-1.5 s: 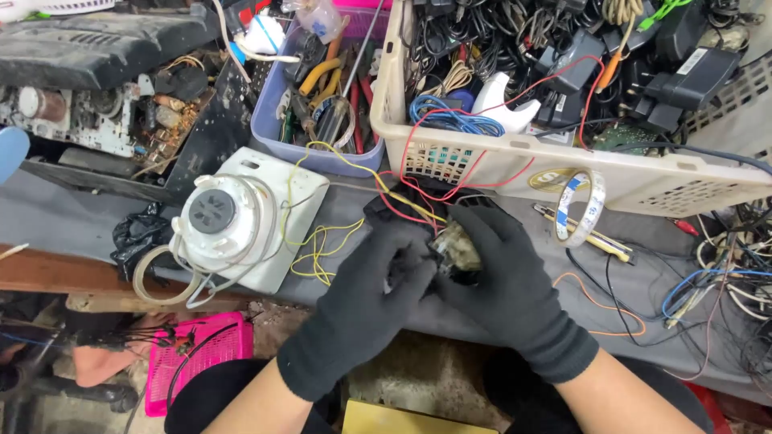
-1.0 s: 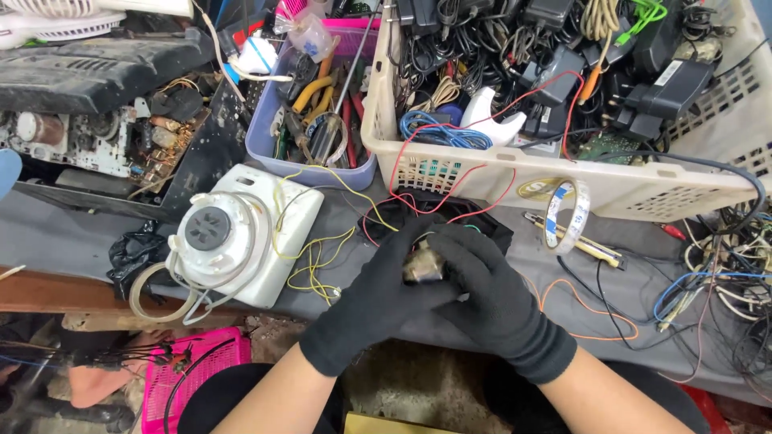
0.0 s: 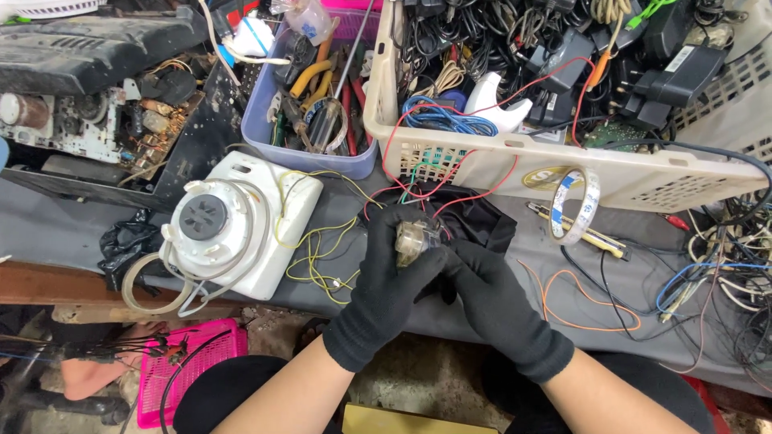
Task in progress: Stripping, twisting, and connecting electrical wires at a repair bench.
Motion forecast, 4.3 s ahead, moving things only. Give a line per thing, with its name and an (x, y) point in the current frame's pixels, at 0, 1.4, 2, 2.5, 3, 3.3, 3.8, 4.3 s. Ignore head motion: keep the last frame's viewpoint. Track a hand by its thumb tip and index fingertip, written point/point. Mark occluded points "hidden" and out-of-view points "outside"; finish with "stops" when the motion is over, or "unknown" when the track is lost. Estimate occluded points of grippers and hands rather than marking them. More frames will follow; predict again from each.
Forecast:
small translucent timer switch with colored wires: (415, 240) (411, 230) (363, 217) (363, 213) (364, 208) (364, 205) (362, 195) (361, 198)
yellow-handled needle-nose pliers: (317, 69) (317, 69) (317, 69) (308, 62) (297, 54) outside (496, 225) (431, 261)
left hand: (437, 252)/(420, 224) (440, 225)/(416, 194) (384, 229)/(376, 197) (390, 228)/(381, 184) (388, 227)/(375, 174) (380, 228)/(370, 156) (398, 216)/(371, 172) (360, 202)/(373, 172)
right hand: (441, 252)/(441, 289) (424, 225)/(423, 265) (271, 120)/(273, 110) (264, 80)/(285, 87) (277, 22)/(277, 30) (270, 3)/(271, 8) (465, 265)/(463, 278) (412, 303)/(405, 303)

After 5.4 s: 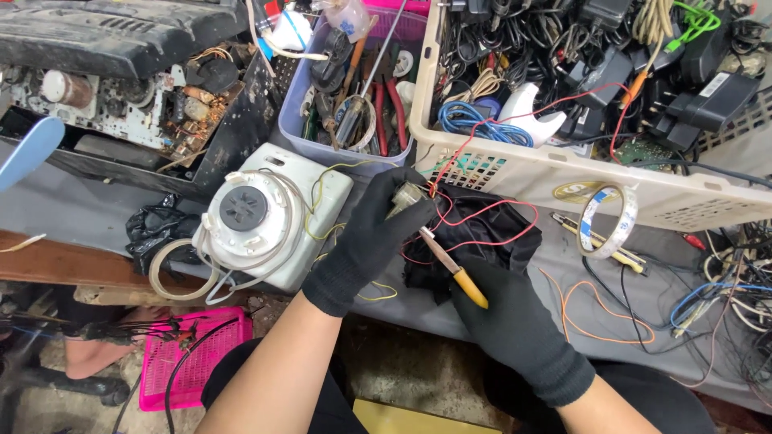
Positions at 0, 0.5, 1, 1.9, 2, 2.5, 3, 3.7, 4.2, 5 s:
small translucent timer switch with colored wires: (410, 200) (408, 200) (414, 198) (411, 194) (411, 194) (414, 201) (419, 198) (411, 235) (419, 209) (410, 208)
left hand: (428, 203)/(422, 184) (420, 208)/(419, 184) (428, 211)/(425, 181) (422, 205)/(422, 175) (422, 205)/(423, 175) (420, 212)/(426, 177) (423, 212)/(426, 172) (410, 235)/(427, 200) (435, 215)/(432, 172) (439, 212)/(439, 174)
right hand: (458, 287)/(463, 299) (440, 300)/(453, 316) (451, 296)/(456, 319) (460, 294)/(436, 305) (462, 295)/(435, 300) (461, 296)/(447, 306) (459, 280)/(437, 299) (448, 285)/(446, 299) (454, 277)/(455, 292) (455, 287)/(449, 283)

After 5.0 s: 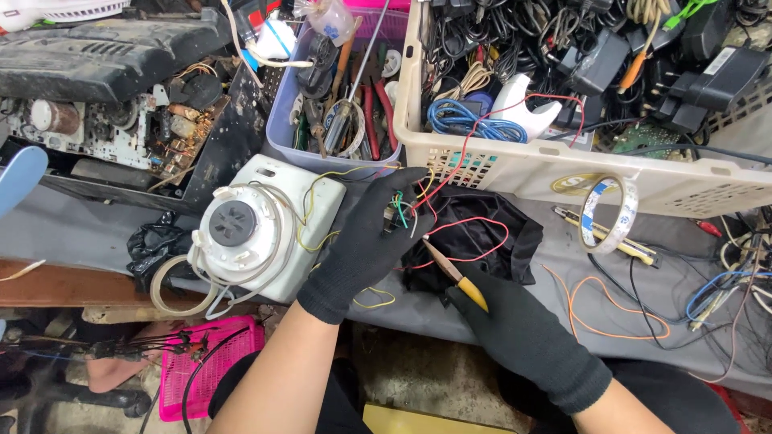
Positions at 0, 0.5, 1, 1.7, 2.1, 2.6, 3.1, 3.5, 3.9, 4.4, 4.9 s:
left hand: (427, 216)/(426, 176) (427, 218)/(425, 177) (428, 219)/(429, 180) (431, 223)/(431, 182) (433, 228)/(433, 184) (423, 233)/(432, 183) (416, 233)/(430, 178) (412, 239)/(434, 183) (415, 224)/(423, 174) (418, 231)/(424, 177) (429, 240)/(438, 186)
right hand: (451, 291)/(446, 287) (451, 296)/(457, 307) (463, 296)/(453, 289) (462, 294)/(454, 281) (463, 290)/(462, 292) (456, 295)/(456, 281) (449, 292)/(448, 291) (448, 292)/(446, 298) (459, 300)/(449, 302) (466, 297)/(469, 293) (471, 298)/(477, 292)

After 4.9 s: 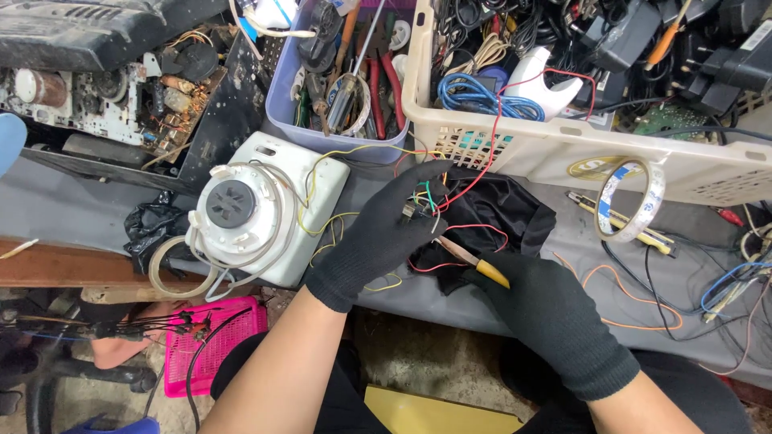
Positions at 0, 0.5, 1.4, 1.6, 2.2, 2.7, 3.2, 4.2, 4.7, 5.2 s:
small translucent timer switch with colored wires: (416, 207) (423, 211) (421, 211) (421, 211) (421, 213) (424, 213) (423, 216) (404, 212) stops
yellow-handled needle-nose pliers: (478, 264) (478, 268) (477, 267) (476, 267) (476, 268) (478, 270) (478, 272) (454, 280) (449, 286) (448, 289)
left hand: (437, 225)/(448, 169) (441, 228)/(453, 172) (434, 227)/(452, 171) (427, 231)/(453, 172) (430, 233)/(455, 173) (432, 234)/(459, 175) (438, 232)/(461, 173) (443, 217)/(446, 194) (438, 216)/(443, 194) (434, 218)/(435, 194)
right hand: (478, 286)/(485, 279) (473, 288)/(476, 277) (477, 288)/(475, 282) (475, 288)/(471, 285) (474, 288)/(463, 285) (471, 286)/(457, 285) (460, 281)/(456, 286) (431, 294)/(445, 301) (424, 303)/(443, 319) (424, 305)/(416, 306)

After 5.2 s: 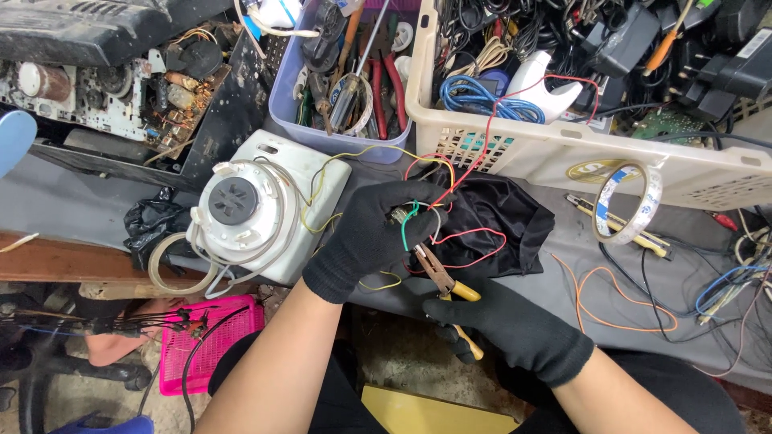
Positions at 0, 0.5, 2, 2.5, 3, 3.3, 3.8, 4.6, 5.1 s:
small translucent timer switch with colored wires: (404, 213) (400, 212) (403, 202) (403, 204) (399, 210) (409, 210) (421, 204) (372, 178) (387, 183)
yellow-handled needle-nose pliers: (449, 288) (444, 294) (455, 262) (456, 265) (447, 274) (448, 290) (459, 275) (476, 276) (438, 97)
left hand: (436, 217)/(438, 194) (424, 212)/(444, 192) (440, 202)/(430, 201) (432, 196)/(430, 197) (426, 195)/(423, 187) (418, 198)/(430, 192) (430, 193)/(446, 171) (392, 155)/(384, 143) (396, 197)/(409, 139)
right hand: (425, 304)/(417, 305) (426, 310)/(434, 326) (446, 281)/(454, 285) (439, 276)/(457, 295) (429, 286)/(428, 287) (438, 300)/(443, 324) (438, 286)/(451, 317) (470, 284)/(468, 291) (413, 140)/(404, 102)

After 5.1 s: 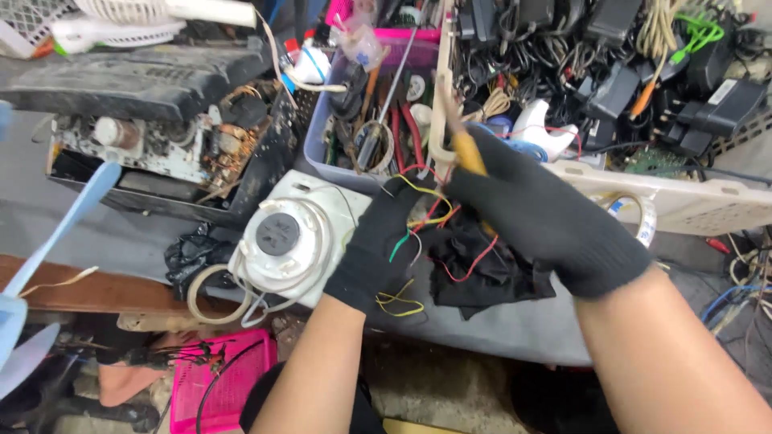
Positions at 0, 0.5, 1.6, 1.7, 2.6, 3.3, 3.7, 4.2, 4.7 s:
small translucent timer switch with colored wires: (416, 217) hidden (493, 249) (499, 234) (511, 259) (518, 265) (523, 230) (518, 225) (526, 213)
yellow-handled needle-nose pliers: (464, 145) hidden (389, 119) stops
left hand: (424, 229)/(436, 179) (405, 228)/(420, 168) (513, 278)/(500, 235) (510, 270)/(500, 228) (439, 203)/(432, 206) (392, 194)/(389, 183) (396, 211)/(403, 167) (477, 248)/(458, 250) (440, 222)/(440, 214)
right hand: (451, 181)/(437, 150) (362, 130)/(372, 135) (506, 225)/(485, 205) (491, 235)/(482, 207) (508, 232)/(490, 214) (513, 256)/(507, 218) (528, 242)/(531, 195) (528, 228)/(531, 192) (542, 217)/(542, 188)

